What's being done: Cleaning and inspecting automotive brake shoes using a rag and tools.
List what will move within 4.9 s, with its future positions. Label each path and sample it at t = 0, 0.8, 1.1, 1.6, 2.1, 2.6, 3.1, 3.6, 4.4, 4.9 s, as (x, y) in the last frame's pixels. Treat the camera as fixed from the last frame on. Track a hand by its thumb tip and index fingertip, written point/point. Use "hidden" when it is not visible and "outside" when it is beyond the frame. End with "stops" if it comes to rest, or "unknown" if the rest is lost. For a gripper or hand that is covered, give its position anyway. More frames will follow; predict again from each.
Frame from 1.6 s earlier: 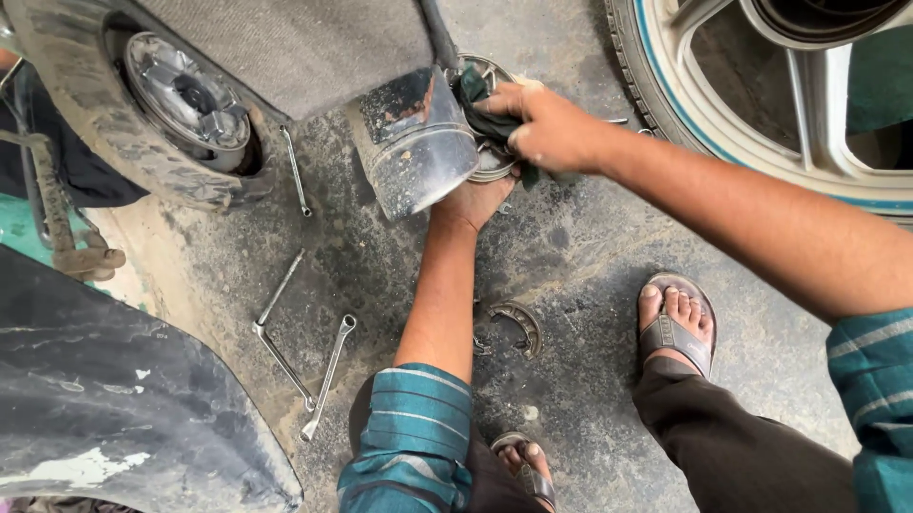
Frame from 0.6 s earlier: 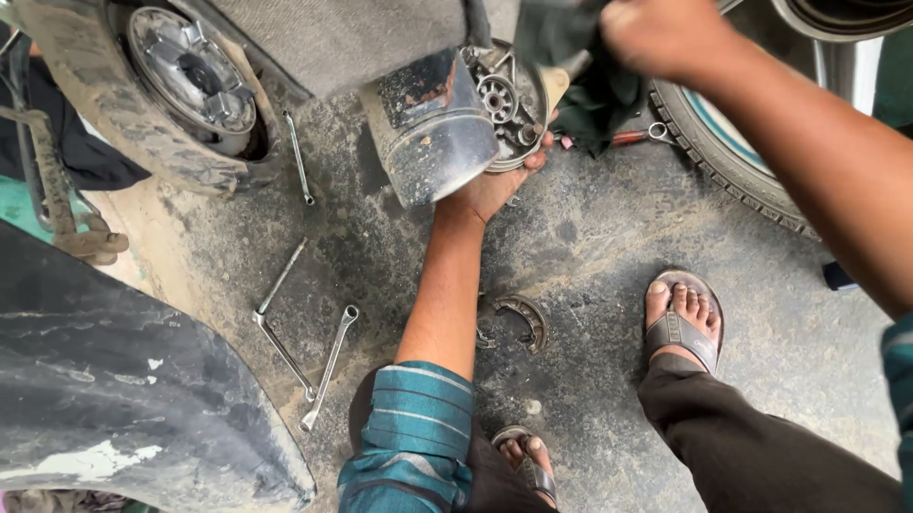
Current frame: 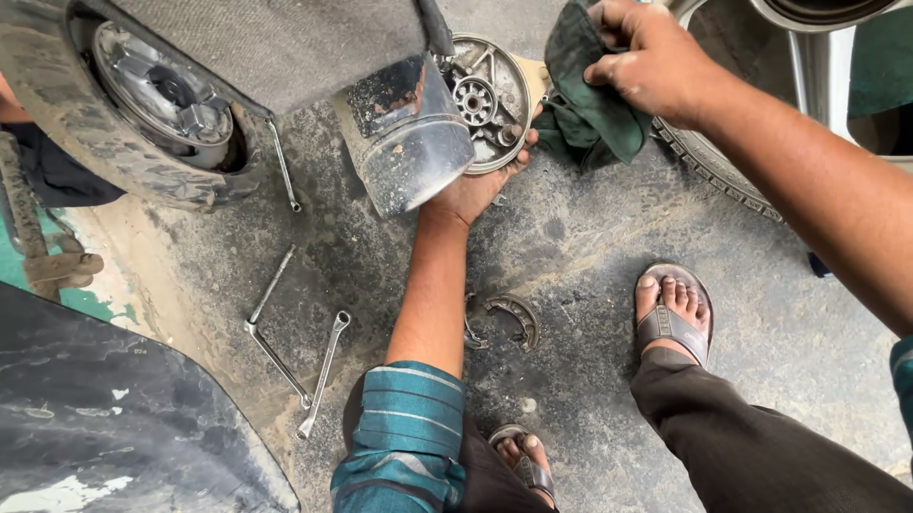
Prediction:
dark piece of emery paper: (588, 74) (563, 47) (555, 39) (517, 56) (532, 45) (548, 34) (553, 49) (559, 63) (547, 125) (538, 125)
left hand: (433, 100)/(502, 85) (435, 108)/(499, 88) (442, 110)/(503, 95) (442, 114)/(500, 104) (443, 120)/(490, 112) (433, 120)/(487, 109) (433, 122)/(485, 112) (439, 115)/(490, 105) (437, 123)/(487, 107) (430, 117)/(482, 101)
right hand: (582, 75)/(573, 51) (593, 54)/(561, 48) (552, 45)/(561, 35) (503, 69)/(501, 53) unknown

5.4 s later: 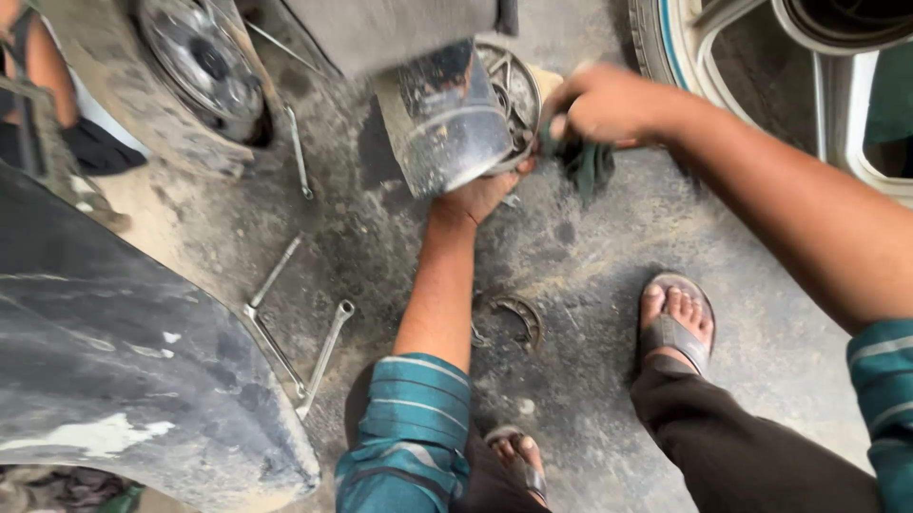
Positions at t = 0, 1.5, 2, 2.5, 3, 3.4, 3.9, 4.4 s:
round metal brake backing plate: (496, 107) (506, 99) stops
dark piece of emery paper: (553, 131) (561, 115) (522, 177) (537, 129) (577, 128) (554, 132) (496, 171) (578, 134)
left hand: (460, 119)/(500, 113) (469, 110)/(511, 99) (469, 114)/(511, 97) (470, 104)/(516, 84) (469, 103)/(516, 81) (469, 104)/(516, 80) (460, 113)/(513, 103) (473, 106)/(528, 91)
right hand: (562, 142)/(546, 133) (557, 120)/(546, 108) (537, 159)/(531, 144) (539, 142)/(540, 120) (574, 138)/(576, 129) (548, 138)/(554, 125) (513, 188)/(502, 169) (588, 156)/(586, 136)

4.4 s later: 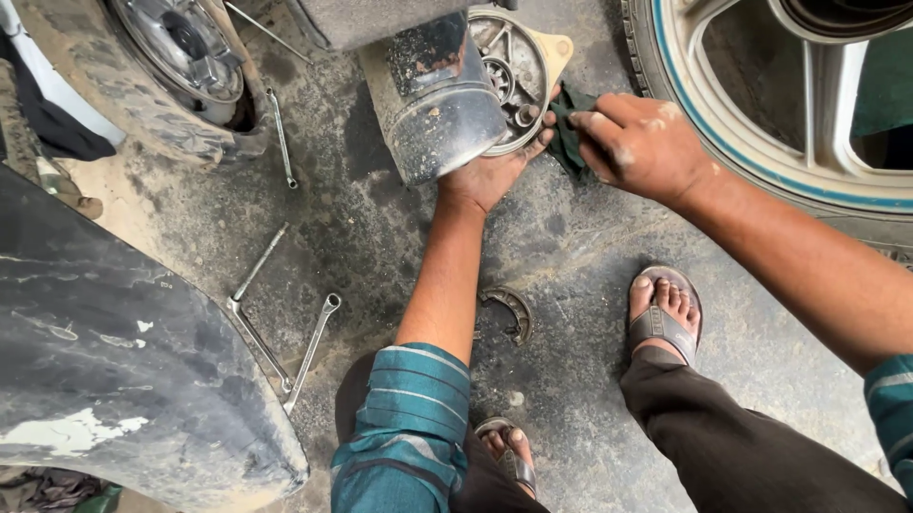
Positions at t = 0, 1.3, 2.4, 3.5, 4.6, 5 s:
round metal brake backing plate: (498, 81) hidden (449, 144) stops
dark piece of emery paper: (571, 121) (636, 229) hidden (483, 280) (487, 294) (488, 293)
curved brake shoe with springs: (516, 306) (516, 306) (521, 307) (528, 325) (532, 331) (525, 316)
left hand: (464, 93)/(520, 78) (429, 150)/(444, 148) (485, 308)/(469, 263) (508, 287)/(502, 276) (509, 292)/(497, 290) (510, 290)/(500, 294)
right hand: (581, 144)/(580, 124) (641, 238)/(639, 229) (519, 298)/(521, 273) (542, 301)/(538, 273) (536, 294)/(531, 271) (538, 293)/(540, 264)

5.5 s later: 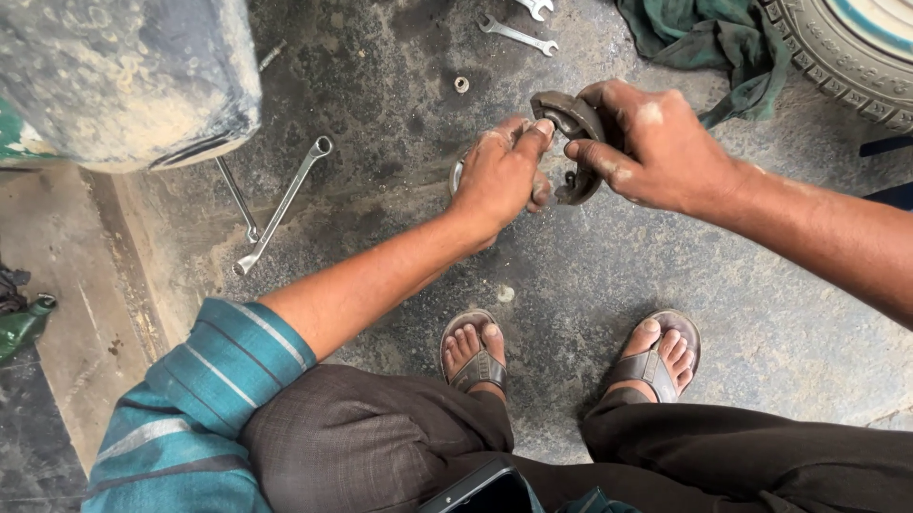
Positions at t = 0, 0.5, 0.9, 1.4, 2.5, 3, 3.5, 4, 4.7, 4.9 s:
dark piece of emery paper: hidden hidden hidden hidden (516, 134) (511, 146) (535, 179) (514, 173) (534, 191) (534, 195)
curved brake shoe with springs: (585, 140) (587, 153) (606, 157) (597, 163) (621, 143) (623, 141) (620, 148) (616, 140) (603, 134) (599, 137)
left hand: (548, 124)/(552, 143) (531, 128)/(538, 158) (554, 137)/(543, 138) (555, 146)/(550, 143) (546, 140)/(536, 112) (553, 157)/(551, 115) (567, 190)/(578, 192) (562, 180)/(553, 190) (572, 202)/(548, 192) (570, 206)/(540, 198)
right hand: (576, 152)/(586, 113) (577, 144)/(587, 126) (589, 139)/(574, 102) (576, 125)/(584, 107) (605, 111)/(577, 60) (616, 105)/(574, 69) (610, 124)/(574, 73) (605, 117)/(577, 65) (583, 117)/(570, 62) (575, 125)/(565, 67)

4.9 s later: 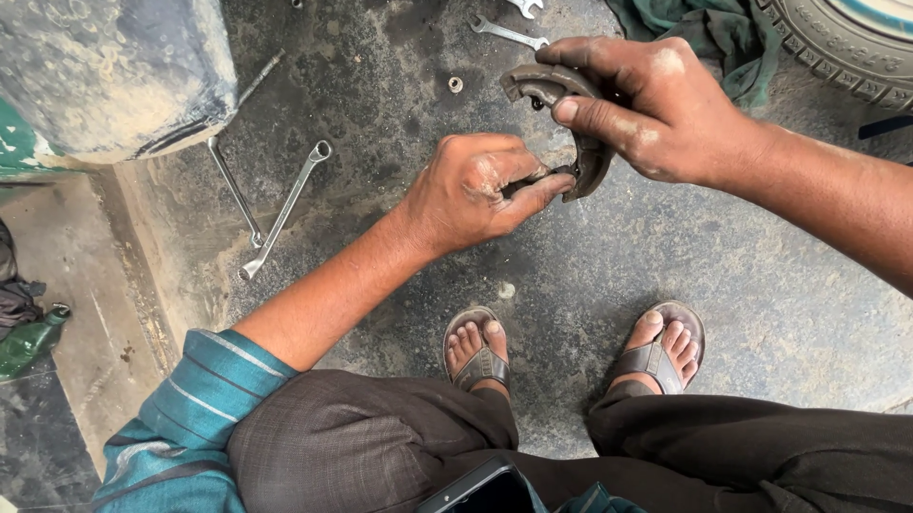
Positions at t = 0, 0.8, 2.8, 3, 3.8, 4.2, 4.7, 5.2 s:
curved brake shoe with springs: (588, 120) (600, 94) (697, 263) (707, 239) (672, 96) (677, 137) (588, 160) (649, 140)
dark green rag: (702, 29) (702, 29) hidden outside stops
left hand: (561, 190)/(532, 184) (526, 157)/(537, 162) unknown
right hand: (562, 108)/(550, 51) (603, 76)/(583, 25) (714, 281)/(726, 266) (718, 267)/(734, 252) (712, 138)/(692, 72) (682, 139)/(652, 116) (601, 172)/(565, 148) (655, 156)/(654, 114)

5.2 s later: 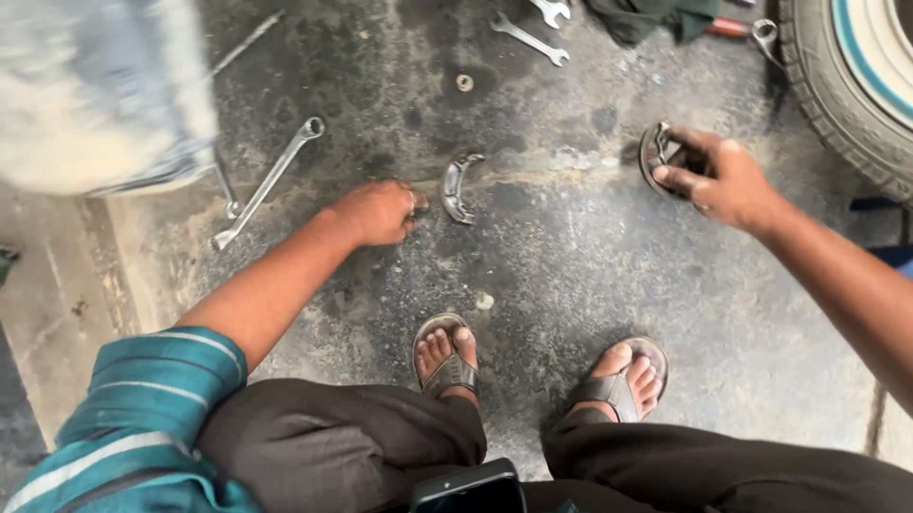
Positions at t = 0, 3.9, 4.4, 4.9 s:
dark piece of emery paper: hidden hidden (375, 270) (398, 253)
curved brake shoe with springs: (656, 162) outside outside hidden
right hand: (659, 180)/(666, 137) outside outside outside

